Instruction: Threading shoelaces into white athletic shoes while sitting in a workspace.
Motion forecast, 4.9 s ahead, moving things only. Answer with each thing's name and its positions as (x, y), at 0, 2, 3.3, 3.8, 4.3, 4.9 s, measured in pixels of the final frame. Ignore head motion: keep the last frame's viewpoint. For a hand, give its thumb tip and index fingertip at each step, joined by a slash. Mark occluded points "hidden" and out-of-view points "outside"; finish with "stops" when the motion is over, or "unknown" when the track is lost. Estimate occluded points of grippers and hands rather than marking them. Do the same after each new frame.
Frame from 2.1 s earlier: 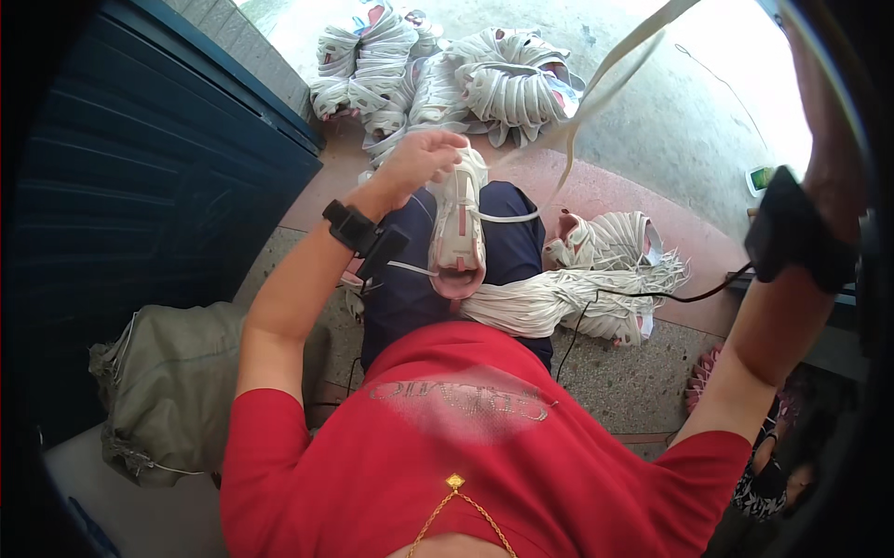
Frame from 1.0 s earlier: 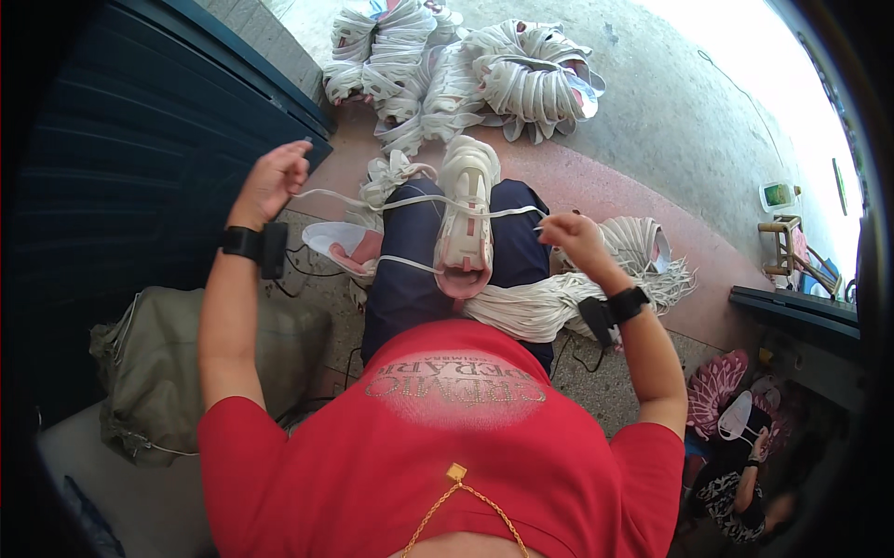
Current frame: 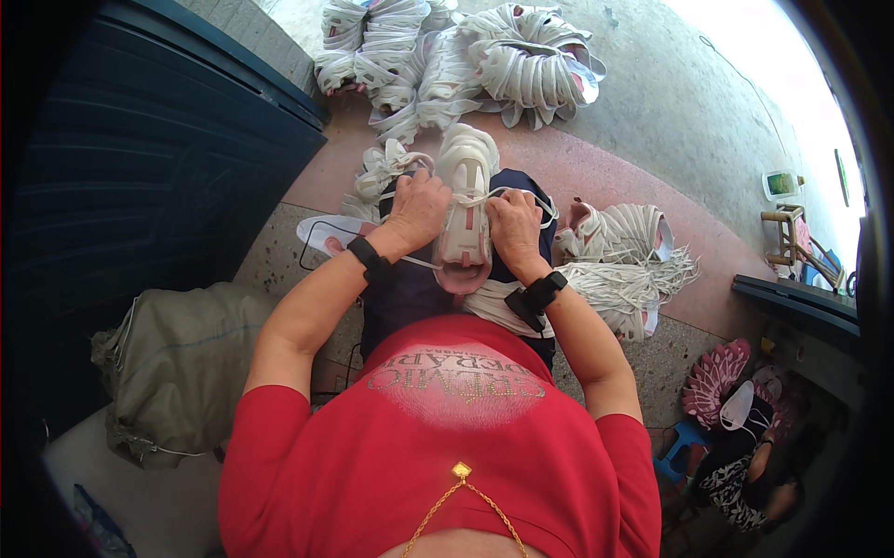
flat white shoelace: (468, 201) (500, 214) (490, 207) (500, 214) (485, 207) (469, 210)
left hand: (441, 206)/(441, 204) (472, 175)/(470, 161) (463, 192)/(463, 190) (474, 214)/(477, 209) (311, 60)/(320, 75) (404, 179)/(406, 196)

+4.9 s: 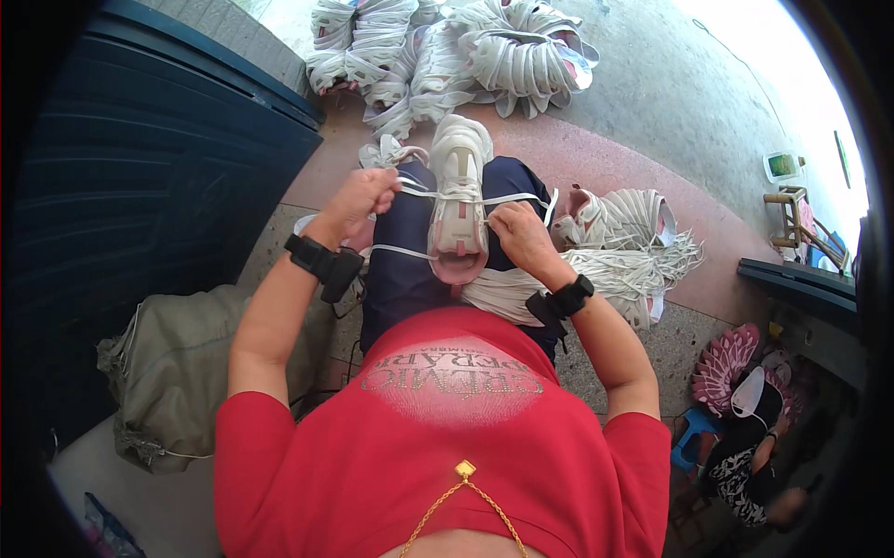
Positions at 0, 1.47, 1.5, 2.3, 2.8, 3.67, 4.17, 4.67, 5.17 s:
flat white shoelace: (460, 198) (456, 196) (456, 196) (461, 195) (475, 188) (458, 191) (454, 195) (470, 201) (460, 206)
left hand: (393, 170)/(396, 187) (428, 200)/(421, 202) (429, 200)/(421, 201) (447, 215)/(441, 204) (468, 181)/(463, 178) (435, 187)/(442, 171) (431, 185)/(438, 173) (290, 67)/(300, 85) (375, 164)/(380, 181)
right hand: (499, 219)/(498, 222) (482, 208)/(486, 206) (482, 208)/(486, 206) (482, 215)/(484, 207) (479, 213)/(476, 206) (448, 224)/(454, 221) (578, 151)/(592, 179) unknown

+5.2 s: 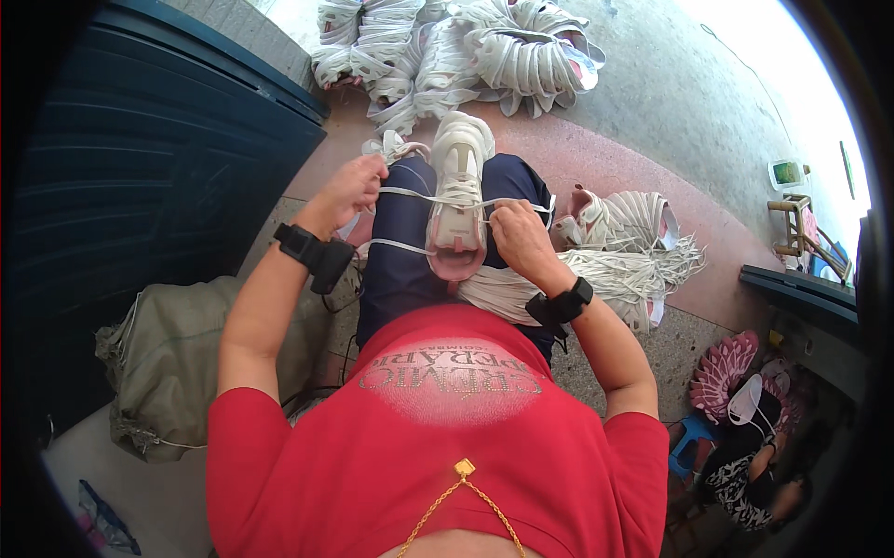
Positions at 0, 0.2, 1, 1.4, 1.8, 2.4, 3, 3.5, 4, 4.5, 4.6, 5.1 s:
left hand: (375, 157)/(380, 174) (429, 198)/(432, 209) (439, 207)/(430, 202) (438, 219)/(435, 208) (449, 168)/(450, 170) (444, 211)/(441, 209) (456, 213)/(456, 215) (458, 212)/(460, 192) (462, 225)/(472, 205) (462, 223)/(469, 214) (456, 227)/(464, 219) (446, 232)/(455, 222)
right hand: (496, 224)/(496, 223) (493, 215)/(493, 211) (479, 215)/(490, 215) (486, 221)/(483, 212) (481, 220)/(479, 212) (498, 174)/(503, 170) (480, 218)/(477, 198) (474, 218)/(474, 202) (496, 218)/(496, 211) (490, 202)/(491, 206) (492, 207)/(492, 211) (476, 213)/(476, 213)

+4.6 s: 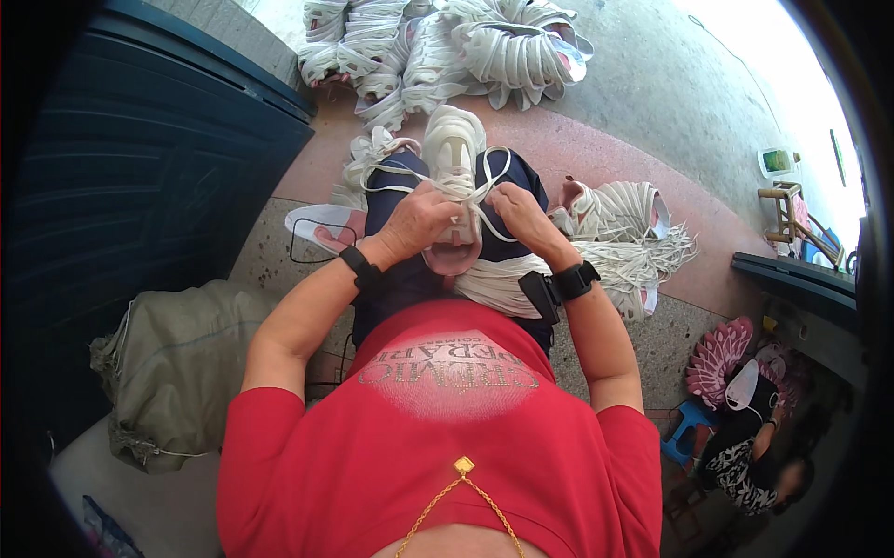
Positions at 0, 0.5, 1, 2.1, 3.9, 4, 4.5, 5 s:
left hand: (450, 222)/(458, 213) (440, 227)/(449, 217) (438, 227)/(446, 216) (428, 205)/(427, 200) (429, 187)/(421, 192) (384, 159)/(380, 170) (212, 118)/(223, 116) (418, 207)/(417, 207)
right hand: (486, 200)/(486, 204) (470, 207)/(469, 207) (468, 202)/(463, 196) (479, 182)/(477, 179) (748, 266)/(749, 267) (752, 278)/(751, 281) (630, 222)/(622, 213) (486, 209)/(485, 207)

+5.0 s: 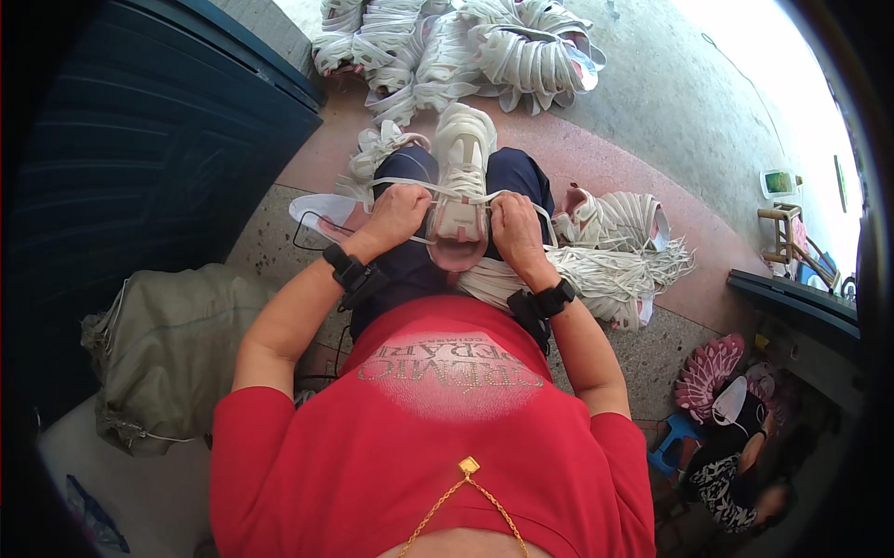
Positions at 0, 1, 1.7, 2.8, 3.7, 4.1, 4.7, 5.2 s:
flat white shoelace: (462, 194) (465, 195) (474, 184) (472, 194) (457, 188) (480, 189) (465, 202) (462, 203)
left hand: (428, 201)/(427, 201) (440, 203)/(440, 190) (495, 178)/(495, 159) (458, 170)/(465, 149) (445, 180)/(448, 169) (504, 170)/(511, 174) (393, 155)/(398, 165) (423, 210)/(421, 210)
right hand: (495, 208)/(494, 206) (496, 215)/(496, 209) (490, 196)/(489, 187) (659, 139)/(644, 127) (629, 117)/(635, 161) (804, 103)/(800, 137) (520, 207)/(516, 206) (498, 210)/(499, 215)

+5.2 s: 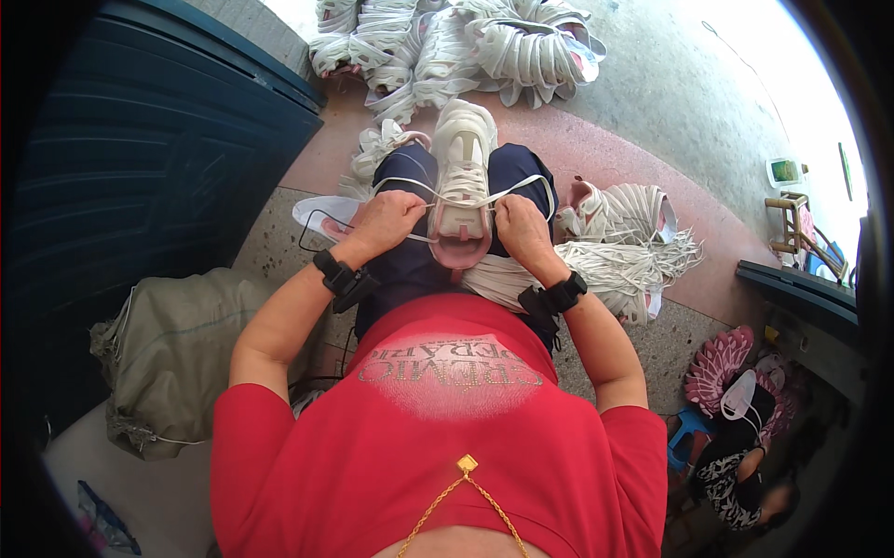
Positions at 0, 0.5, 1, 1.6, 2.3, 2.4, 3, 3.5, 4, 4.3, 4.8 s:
flat white shoelace: (462, 199) (468, 197) (465, 194) (475, 183) (461, 190) (460, 194) (458, 194) (465, 197) (475, 179) (464, 193) (461, 196)
left hand: (424, 208)/(422, 208) (442, 218)/(435, 210) (434, 202)/(430, 198) (464, 186)/(455, 180) (427, 191)/(429, 187) (414, 196)/(413, 194) (405, 191)/(406, 186) (451, 187)/(453, 176) (474, 137)/(483, 147) (337, 88)/(348, 90) (421, 209)/(418, 208)
right hand: (499, 206)/(501, 211) (487, 214)/(492, 211) (497, 209)/(497, 205) (486, 215)/(482, 205) (476, 204)/(481, 208) (457, 222)/(465, 221) (470, 221)/(473, 231) (635, 189)/(631, 227) (631, 83)/(619, 101) (532, 206)/(524, 206) (499, 215)/(497, 220)

